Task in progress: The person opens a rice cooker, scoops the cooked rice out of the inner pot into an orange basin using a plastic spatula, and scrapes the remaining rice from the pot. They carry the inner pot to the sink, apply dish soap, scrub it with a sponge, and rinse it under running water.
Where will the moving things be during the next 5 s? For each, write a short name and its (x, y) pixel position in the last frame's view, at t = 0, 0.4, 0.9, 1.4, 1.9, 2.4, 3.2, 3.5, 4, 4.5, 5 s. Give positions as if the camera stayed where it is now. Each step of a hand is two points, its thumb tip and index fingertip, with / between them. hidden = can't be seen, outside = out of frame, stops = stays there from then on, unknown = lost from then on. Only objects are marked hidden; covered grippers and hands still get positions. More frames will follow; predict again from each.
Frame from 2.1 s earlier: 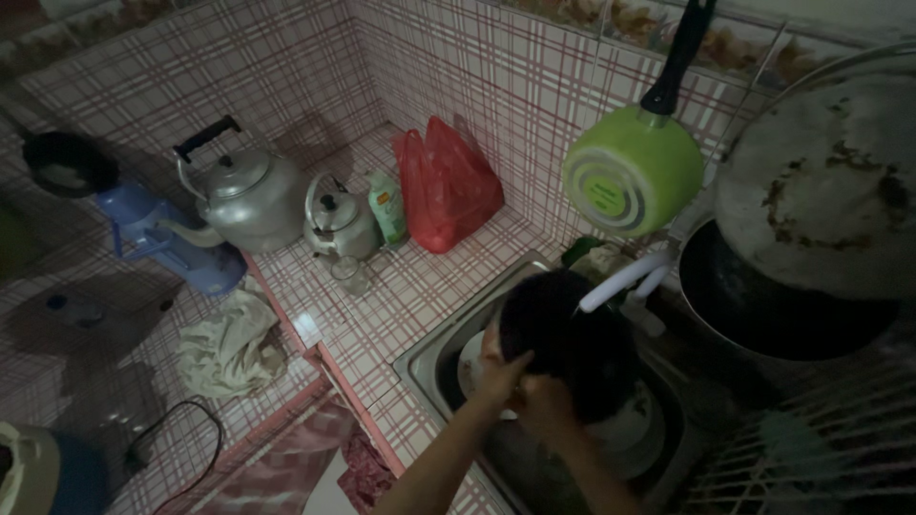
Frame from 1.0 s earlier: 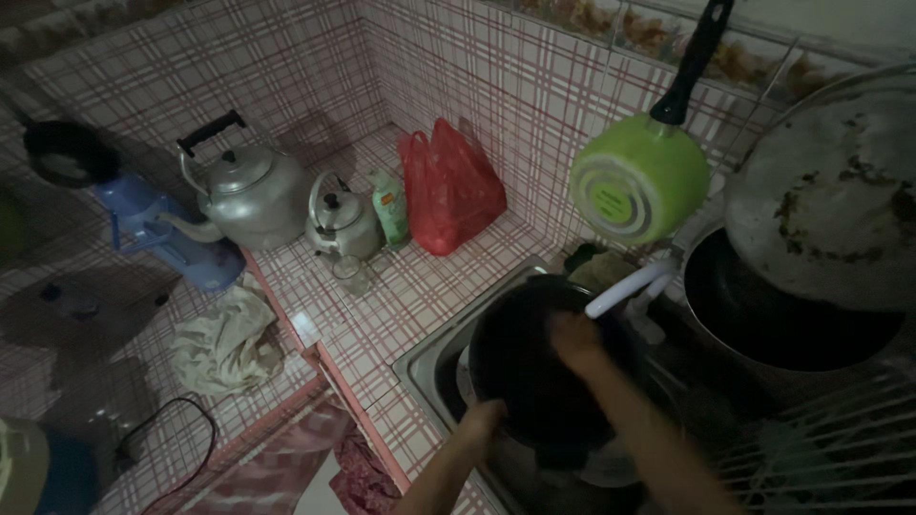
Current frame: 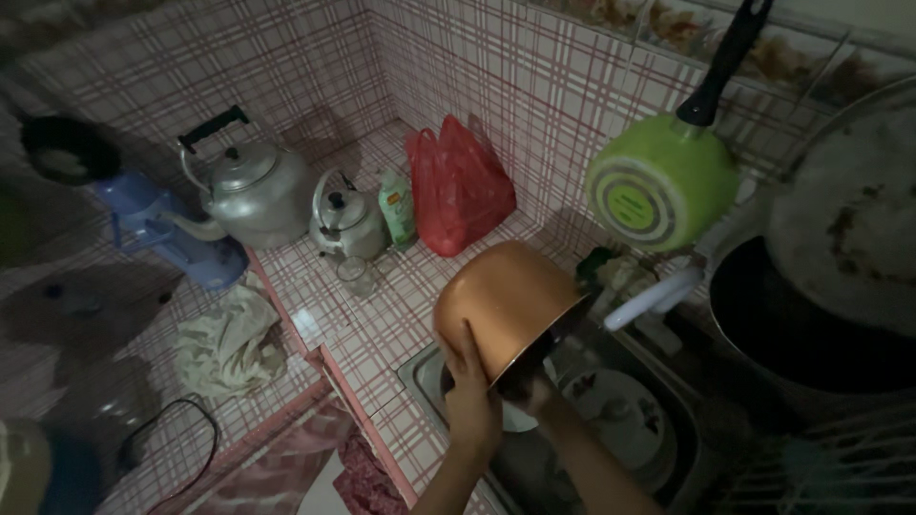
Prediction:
copper inner pot with black interior: (511, 315) (515, 302) (450, 323) (403, 340) (374, 339) (367, 334) stops
pale yellow dish sponge cloth: (627, 276) (627, 276) (627, 276) (627, 276) (579, 268) (475, 337) (461, 258) (435, 225) (461, 230) (457, 314) (465, 468)
green dish soap pouch: (398, 210) (398, 210) (398, 210) (398, 210) (398, 210) (398, 210) (398, 210) (395, 192) (420, 198) (454, 195) (464, 302)
left hand: (483, 385)/(456, 321) (477, 379)/(458, 313) (427, 378)/(404, 361) (400, 399)/(394, 384) (386, 387)/(366, 364) (391, 390)/(382, 416) (450, 267)/(456, 250) (381, 190)/(399, 185) (408, 186)/(424, 184) (487, 228)/(449, 173) (508, 354)/(456, 273)
right hand: (501, 357)/(508, 345) (494, 327)/(498, 321) (647, 330)/(650, 331) (643, 296)/(649, 298) (598, 263)/(605, 258) (528, 305)/(518, 297) (493, 263)/(484, 266) (476, 242)/(473, 245) (501, 252)/(495, 257) (522, 272)/(495, 266) (525, 362)/(503, 370)

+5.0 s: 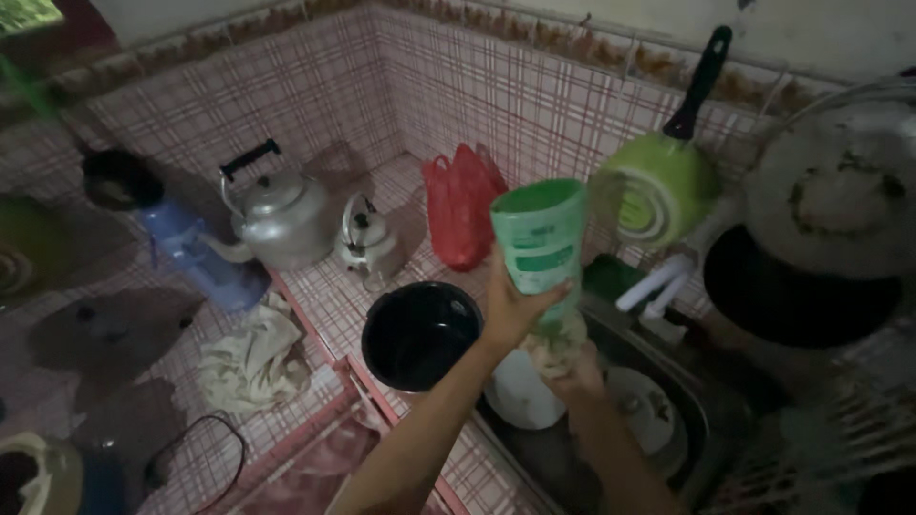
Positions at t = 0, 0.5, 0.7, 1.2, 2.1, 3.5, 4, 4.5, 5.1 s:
pale yellow dish sponge cloth: (558, 346) (550, 340) (554, 338) (560, 342) (567, 333) hidden hidden (600, 317) (599, 334)
green dish soap pouch: (544, 250) (530, 258) (549, 264) (551, 252) (506, 250) (533, 235) (520, 231) stops
left hand: (569, 291)/(528, 242) (561, 296)/(540, 272) (570, 300)/(549, 273) (576, 282)/(551, 257) (514, 241)/(502, 240) (549, 253)/(542, 251) (591, 355)/(597, 329) (596, 331)/(591, 319) (605, 338)/(602, 332)
right hand: (565, 329)/(549, 335) (565, 320)/(547, 316) (567, 316)/(557, 311) (573, 318)/(555, 316) (579, 313)/(563, 315) (708, 299)/(698, 297) (697, 309)/(687, 304) (611, 332)/(600, 329) (612, 339)/(587, 341)

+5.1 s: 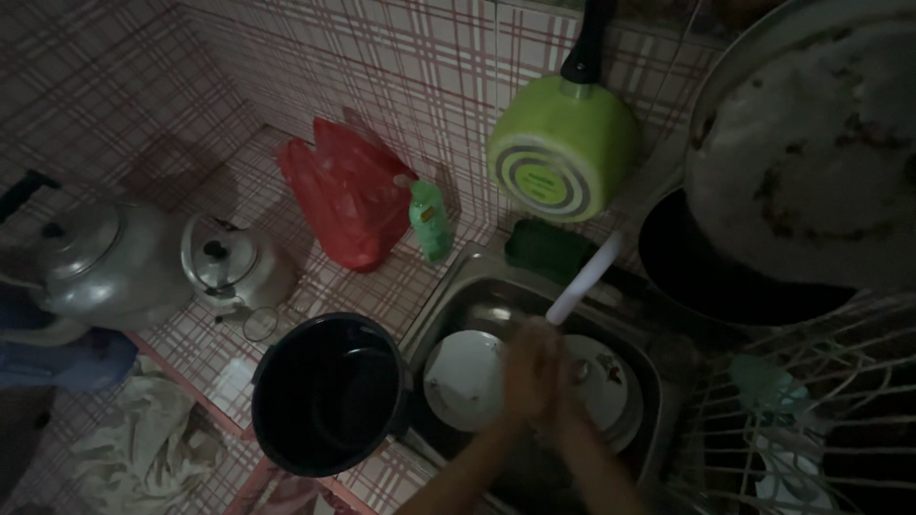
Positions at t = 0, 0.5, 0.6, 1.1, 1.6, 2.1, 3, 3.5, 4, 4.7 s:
pale yellow dish sponge cloth: (538, 336) (552, 368) (550, 369) (510, 343) (508, 339) (510, 350) (499, 367) (498, 347) (467, 340) (353, 325)
left hand: (544, 349)/(540, 337) (555, 366)/(545, 373) (555, 368)/(547, 376) (501, 337)/(520, 340) (499, 356)/(522, 343) (498, 355)/(506, 335) (477, 345)/(490, 340) (475, 347)/(489, 340) (439, 351)/(449, 338) (272, 376)/(276, 362)
right hand: (552, 342)/(526, 345) (625, 265)/(601, 265) (645, 230)/(622, 232) (529, 342)/(515, 349) (515, 342)/(508, 352) (515, 355)/(503, 340) (485, 355)/(463, 363) (498, 344)/(488, 340) (466, 349)/(472, 349) (353, 312)/(345, 317)

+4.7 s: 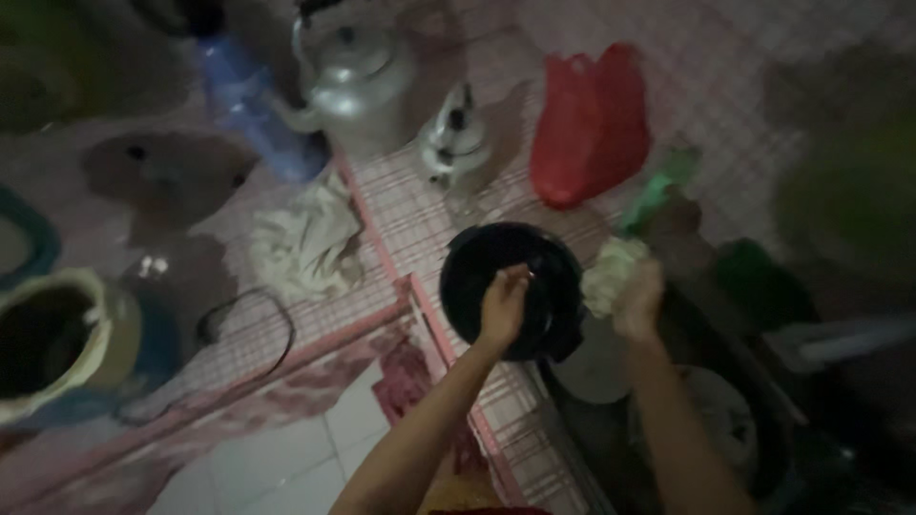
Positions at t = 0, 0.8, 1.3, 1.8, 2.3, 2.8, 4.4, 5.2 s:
copper inner pot with black interior: (511, 292) (518, 306) (518, 307) (523, 305) (524, 305) (511, 289) (510, 292) (494, 287)
pale yellow dish sponge cloth: (613, 276) (523, 284) (490, 287) (532, 349) (465, 273) (498, 342) hidden (564, 266)
left hand: (522, 282)/(524, 271) (446, 314)/(442, 279) (445, 306)/(445, 274) (452, 306)/(450, 272) (430, 289)/(456, 281) (445, 296)/(442, 271) (437, 295)/(435, 265) (551, 352)/(546, 339)
right hand: (624, 265)/(605, 264) (487, 324)/(486, 329) (496, 314)/(499, 313) (507, 332)/(508, 329) (465, 285)/(459, 277) (510, 335)/(507, 334) (472, 334)/(476, 329) (579, 253)/(567, 251)

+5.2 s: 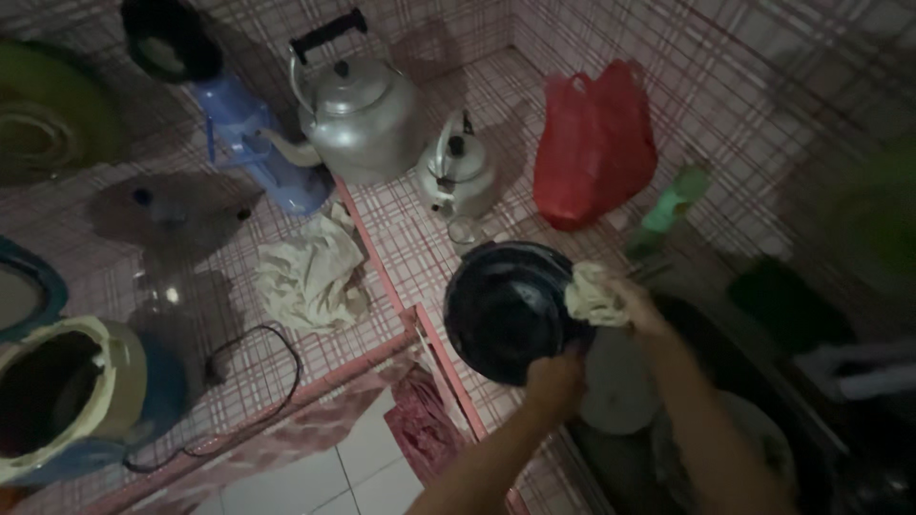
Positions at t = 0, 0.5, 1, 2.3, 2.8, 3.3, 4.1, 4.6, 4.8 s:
copper inner pot with black interior: (517, 313) (544, 334) (612, 326) (605, 366) (594, 335) (606, 372) (632, 369) (633, 375) (667, 374)
pale yellow dish sponge cloth: (594, 295) (620, 311) (682, 330) (735, 316) (773, 387) (742, 385) (797, 334) (863, 345) (863, 345)
left hand: (583, 388)/(576, 374) (553, 348)/(544, 327) (556, 308)/(558, 319) (510, 348)/(523, 347) (502, 343)/(522, 334) (517, 356)/(537, 355) (578, 345)/(575, 358) (603, 351)/(587, 367) (632, 348)/(615, 359)
right hand: (610, 281)/(596, 278) (621, 304)/(630, 307) (684, 336)/(683, 306) (709, 300)/(728, 270) (726, 388)/(729, 347) (709, 407)/(706, 385) (774, 337)/(811, 328) (702, 382)/(703, 361) (735, 404)/(733, 393)

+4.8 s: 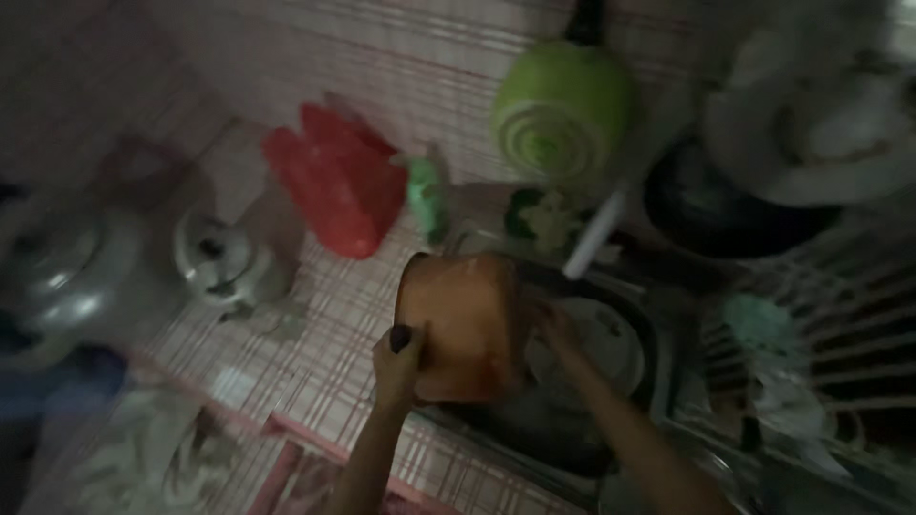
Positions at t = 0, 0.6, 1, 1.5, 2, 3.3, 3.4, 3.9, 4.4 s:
copper inner pot with black interior: (461, 328) (553, 310) (564, 303) (567, 310) (569, 315) (581, 373) (585, 377) (675, 336) (673, 363)
left hand: (424, 326)/(419, 342) (545, 322)/(537, 314) (559, 321)/(562, 306) (578, 310)/(575, 311) (585, 301)/(575, 306) (603, 340)/(614, 320) (604, 343)/(616, 322) (627, 332)/(627, 337) (602, 352)/(612, 350)
right hand: (540, 308)/(539, 299) (640, 233)/(648, 224) (657, 232)/(666, 224) (642, 256)/(649, 250) (632, 261)/(635, 259) (605, 367)/(617, 356) (604, 362)/(609, 339) (584, 364)/(612, 357) (608, 309)/(591, 301)

